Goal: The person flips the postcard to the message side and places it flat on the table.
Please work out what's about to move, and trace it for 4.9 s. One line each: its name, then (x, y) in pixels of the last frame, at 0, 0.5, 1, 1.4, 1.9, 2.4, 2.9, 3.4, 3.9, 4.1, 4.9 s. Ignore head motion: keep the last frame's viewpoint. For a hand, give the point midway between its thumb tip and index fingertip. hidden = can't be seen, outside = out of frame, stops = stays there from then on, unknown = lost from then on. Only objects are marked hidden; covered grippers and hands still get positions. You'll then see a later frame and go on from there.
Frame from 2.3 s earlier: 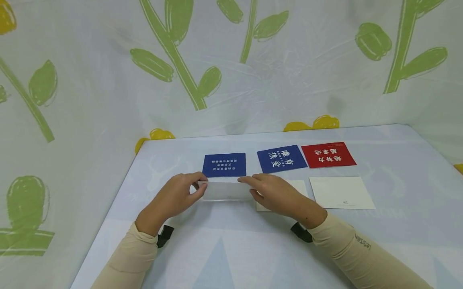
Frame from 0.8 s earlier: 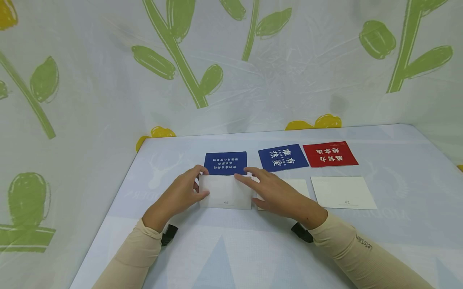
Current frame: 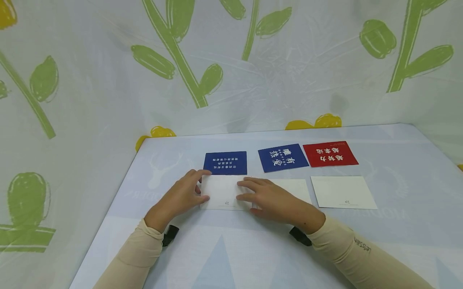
left hand: (209, 187) (210, 193) (209, 197) (210, 196) (217, 179) (219, 168) (218, 171) (217, 172) (217, 174) (217, 176) (217, 170)

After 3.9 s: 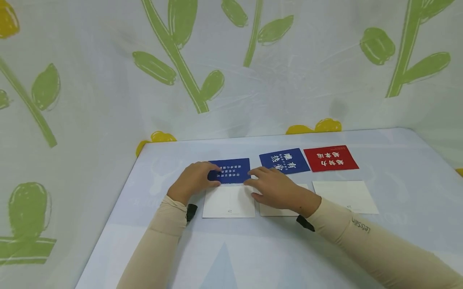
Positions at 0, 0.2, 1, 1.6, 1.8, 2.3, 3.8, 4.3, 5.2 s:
blue postcard with small text: (229, 171) (229, 171) (228, 167) stops
left hand: (219, 179) (219, 181) (219, 175) (213, 171) (212, 169) (212, 168) (209, 158) stops
right hand: (247, 191) (245, 184) (241, 176) (241, 170) (241, 169) (243, 166) (245, 159) (244, 157) (244, 162)

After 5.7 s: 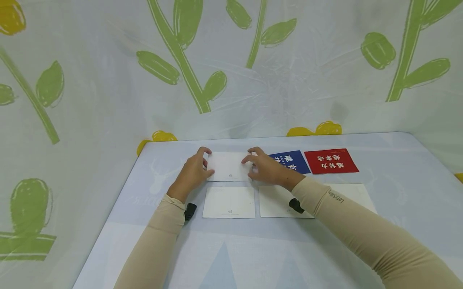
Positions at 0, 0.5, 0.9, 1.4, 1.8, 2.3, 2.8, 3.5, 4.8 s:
left hand: (211, 163) (212, 169) (213, 171) (215, 173) (215, 173) (215, 174) (215, 174) (215, 174) (235, 169)
right hand: (243, 170) (242, 178) (242, 179) (243, 179) (253, 171) (275, 169) (281, 170) (276, 172) (275, 171)

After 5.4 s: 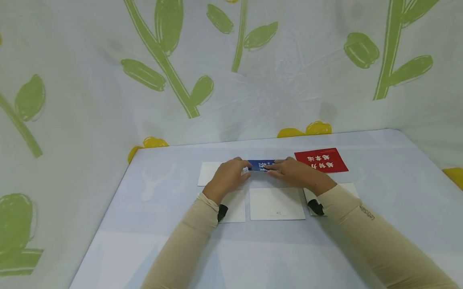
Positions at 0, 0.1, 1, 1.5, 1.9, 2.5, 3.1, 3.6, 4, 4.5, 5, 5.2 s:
left hand: (250, 172) (251, 172) (251, 171) (250, 166) (248, 165) (249, 161) (249, 165) (250, 170) (251, 171) (250, 174) (251, 178) (251, 179)
right hand: (265, 174) (266, 174) (284, 174) (289, 169) (288, 165) (288, 163) (287, 168) (285, 172) (284, 174) (283, 177) (283, 181) unknown

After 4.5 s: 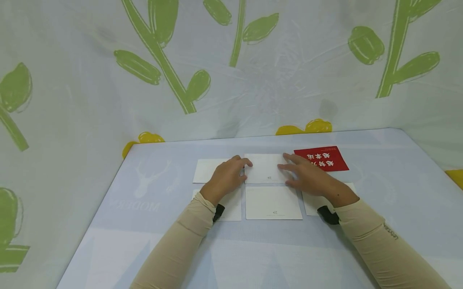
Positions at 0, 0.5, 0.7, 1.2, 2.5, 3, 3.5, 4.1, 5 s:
left hand: (248, 173) (248, 178) (248, 178) (248, 179) (255, 176) (299, 167) (305, 164) (305, 156) (303, 162)

